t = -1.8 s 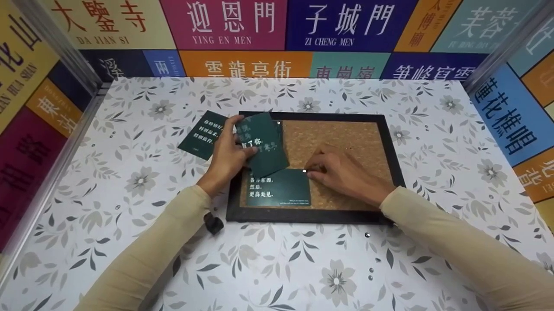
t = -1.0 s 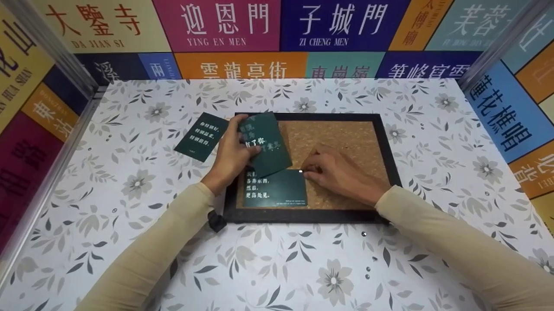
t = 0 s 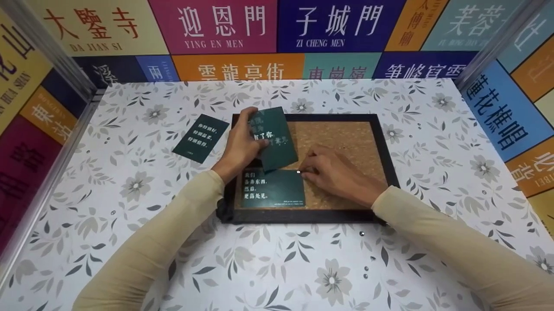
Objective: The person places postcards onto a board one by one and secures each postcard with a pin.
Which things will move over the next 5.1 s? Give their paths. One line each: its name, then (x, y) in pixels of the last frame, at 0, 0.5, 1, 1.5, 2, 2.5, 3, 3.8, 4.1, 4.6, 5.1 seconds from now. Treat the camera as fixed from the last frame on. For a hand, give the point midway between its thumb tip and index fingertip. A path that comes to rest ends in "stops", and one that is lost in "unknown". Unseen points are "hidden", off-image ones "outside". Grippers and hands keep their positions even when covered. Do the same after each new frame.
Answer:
green postcard with faded text and white 有了你: (273, 139) (284, 138) (293, 141) (297, 143) stops
left hand: (268, 122) (283, 121) (296, 126) (301, 134) (299, 137) (300, 143) (298, 151) stops
right hand: (306, 170) (306, 171) (307, 171) (307, 171) (307, 171) (307, 171) (307, 171) (316, 177) (327, 188) (348, 213) (372, 239)

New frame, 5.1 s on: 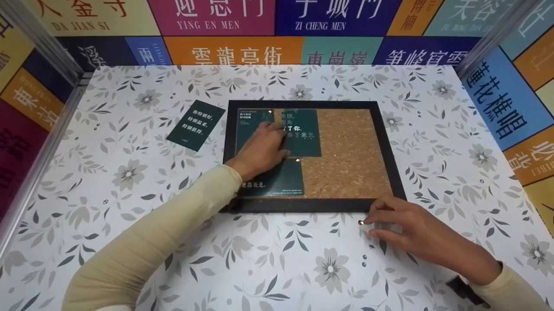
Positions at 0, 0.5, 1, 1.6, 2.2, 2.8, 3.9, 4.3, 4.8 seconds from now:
small metal thumbtack: (371, 246) (371, 246) (370, 244) (368, 246) (366, 247) (367, 229) (350, 185) (350, 178) (348, 172)
right hand: (372, 228) (374, 237) (374, 242) (374, 245) (372, 246) (373, 229) (356, 183) (355, 176) (352, 169)

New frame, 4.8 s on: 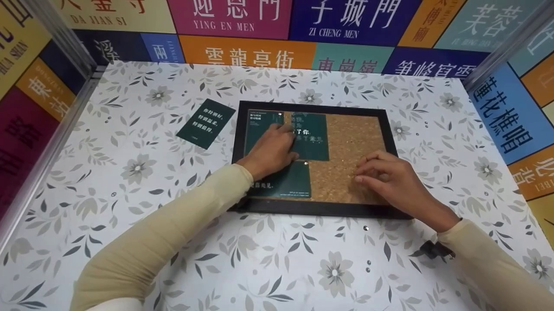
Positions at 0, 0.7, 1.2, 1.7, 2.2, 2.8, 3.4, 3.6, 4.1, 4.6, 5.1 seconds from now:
small metal thumbtack: (356, 177) (355, 163) (352, 152) (348, 144) (345, 139) (340, 135) (336, 132) (334, 131) (333, 127) (331, 124) (329, 119)
right hand: (360, 175) (360, 160) (357, 148) (353, 140) (350, 134) (346, 130) (341, 128) (340, 126) (339, 123) (337, 121) (334, 117)

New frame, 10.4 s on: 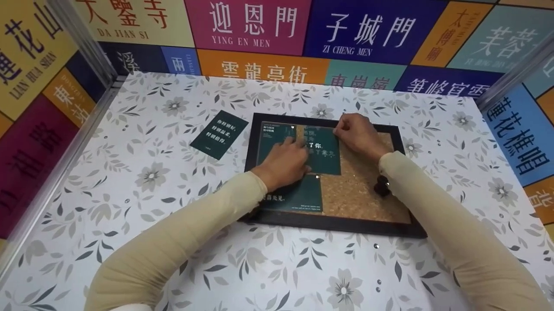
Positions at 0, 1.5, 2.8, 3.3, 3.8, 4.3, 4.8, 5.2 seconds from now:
left hand: (314, 157) (257, 129) (218, 134) (215, 136) (215, 135) (213, 136) (212, 135) (207, 134)
right hand: (341, 129) (341, 128) (341, 129) (343, 128) (368, 133) (391, 143) (409, 160) (413, 175)

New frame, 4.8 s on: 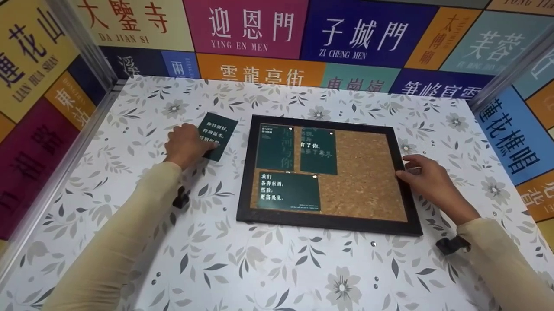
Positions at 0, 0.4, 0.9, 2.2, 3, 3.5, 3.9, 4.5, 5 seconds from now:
green postcard with three white lines 你特别好: (213, 136) (211, 135) (211, 136) (248, 139) (275, 150) (300, 160) (315, 167) (331, 166) (348, 173)
left hand: (211, 137) (207, 136) (201, 137) (238, 143) (267, 153) (291, 163) (307, 168) (324, 168) (341, 175)
right hand: (404, 160) (408, 174) stops

